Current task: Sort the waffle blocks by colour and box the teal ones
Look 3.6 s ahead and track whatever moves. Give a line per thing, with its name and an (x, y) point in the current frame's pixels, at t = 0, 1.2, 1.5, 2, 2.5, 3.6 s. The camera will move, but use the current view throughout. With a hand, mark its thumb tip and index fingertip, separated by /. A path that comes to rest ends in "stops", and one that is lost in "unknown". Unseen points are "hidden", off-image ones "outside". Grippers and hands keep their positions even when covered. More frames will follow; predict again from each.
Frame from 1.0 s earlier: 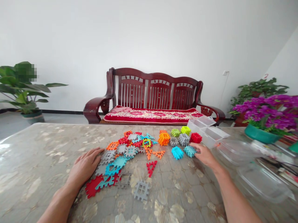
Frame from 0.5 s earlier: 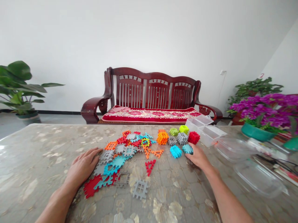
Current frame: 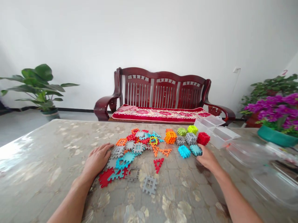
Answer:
small teal waffle tile: hidden (142, 136) (148, 137) (182, 141) (197, 147) (195, 148)
right hand: (200, 156)/(196, 145) (142, 139)/(143, 133) (148, 142)/(147, 133) (182, 146)/(184, 136) (196, 149)/(198, 143) (155, 140)/(150, 137)

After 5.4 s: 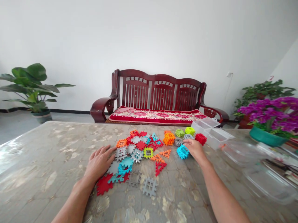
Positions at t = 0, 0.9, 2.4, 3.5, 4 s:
small blue square waffle tile: hidden hidden (159, 150) (186, 148) (184, 150)

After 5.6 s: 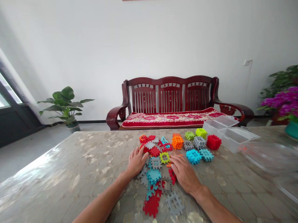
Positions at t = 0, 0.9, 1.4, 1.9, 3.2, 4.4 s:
pile of mixed-colour flat waffle tiles: (156, 168) (158, 166) (158, 167) (157, 170) (158, 174) (160, 173)
left hand: (146, 154)/(144, 148) (153, 138)/(156, 139) (167, 146)/(167, 140) unknown
right hand: (172, 164)/(168, 160) (174, 161)/(169, 163) (174, 162)/(169, 160) (175, 160)/(170, 161) (175, 160)/(171, 158) (203, 157)/(210, 146)

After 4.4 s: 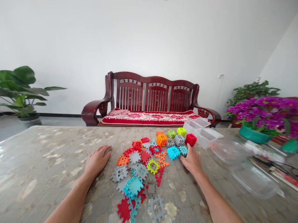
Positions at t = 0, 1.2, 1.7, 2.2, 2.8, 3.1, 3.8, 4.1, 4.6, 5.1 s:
teal waffle block cube: (183, 151) hidden (196, 152) stops
bright blue waffle block cube: (173, 153) (173, 153) (172, 152) (181, 151) (182, 152) stops
left hand: (109, 151)/(110, 147) (110, 152)/(111, 148) (110, 152)/(112, 148) (109, 152)/(111, 148) (109, 152)/(112, 148) (110, 151)/(112, 147) (110, 150)/(113, 146) (110, 150)/(113, 146) (125, 150)/(128, 146) (131, 155)/(135, 152)
right hand: (181, 154)/(188, 144) (186, 155)/(189, 142) (171, 156)/(178, 142) (181, 154)/(187, 143) (179, 153)/(180, 145) (166, 160)/(161, 155) (164, 158)/(161, 153) (165, 159)/(162, 160) (157, 157)/(154, 152) (153, 151)/(151, 148)

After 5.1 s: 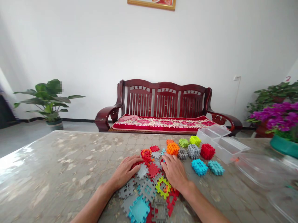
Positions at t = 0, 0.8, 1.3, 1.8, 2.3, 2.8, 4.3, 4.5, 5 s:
pile of mixed-colour flat waffle tiles: (148, 185) (147, 195) stops
small red waffle tile: hidden (174, 180) (174, 180) (174, 180) (174, 180) (176, 180) (208, 146) (207, 146) (209, 149)
left hand: (140, 165)/(144, 161) (141, 158)/(145, 152) (162, 154)/(163, 154) (140, 154)/(143, 154) (140, 160)/(143, 156) (128, 158)/(131, 155) stops
right hand: (163, 163)/(161, 159) (179, 168)/(173, 167) (180, 165)/(174, 166) (178, 165)/(173, 166) (177, 172)/(174, 167) (178, 192)/(173, 168) (208, 147)/(211, 138) (204, 147)/(204, 140) (172, 206)/(166, 181)

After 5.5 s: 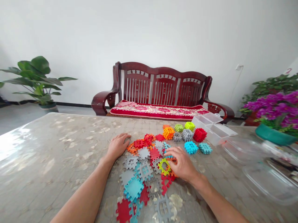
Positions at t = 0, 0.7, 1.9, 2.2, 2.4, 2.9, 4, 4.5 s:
pile of mixed-colour flat waffle tiles: (145, 169) (145, 169) (145, 169) (145, 169) (145, 169) (145, 169) (145, 169) (148, 160)
small red waffle tile: (155, 153) (154, 153) (171, 132) (197, 125) (202, 126) (199, 130) stops
right hand: (171, 162)/(163, 157) (155, 158)/(153, 144) (170, 136)/(170, 127) (195, 127)/(197, 121) (202, 129)/(204, 123) (196, 131)/(195, 127) (149, 214)/(140, 199) (140, 199)/(134, 194)

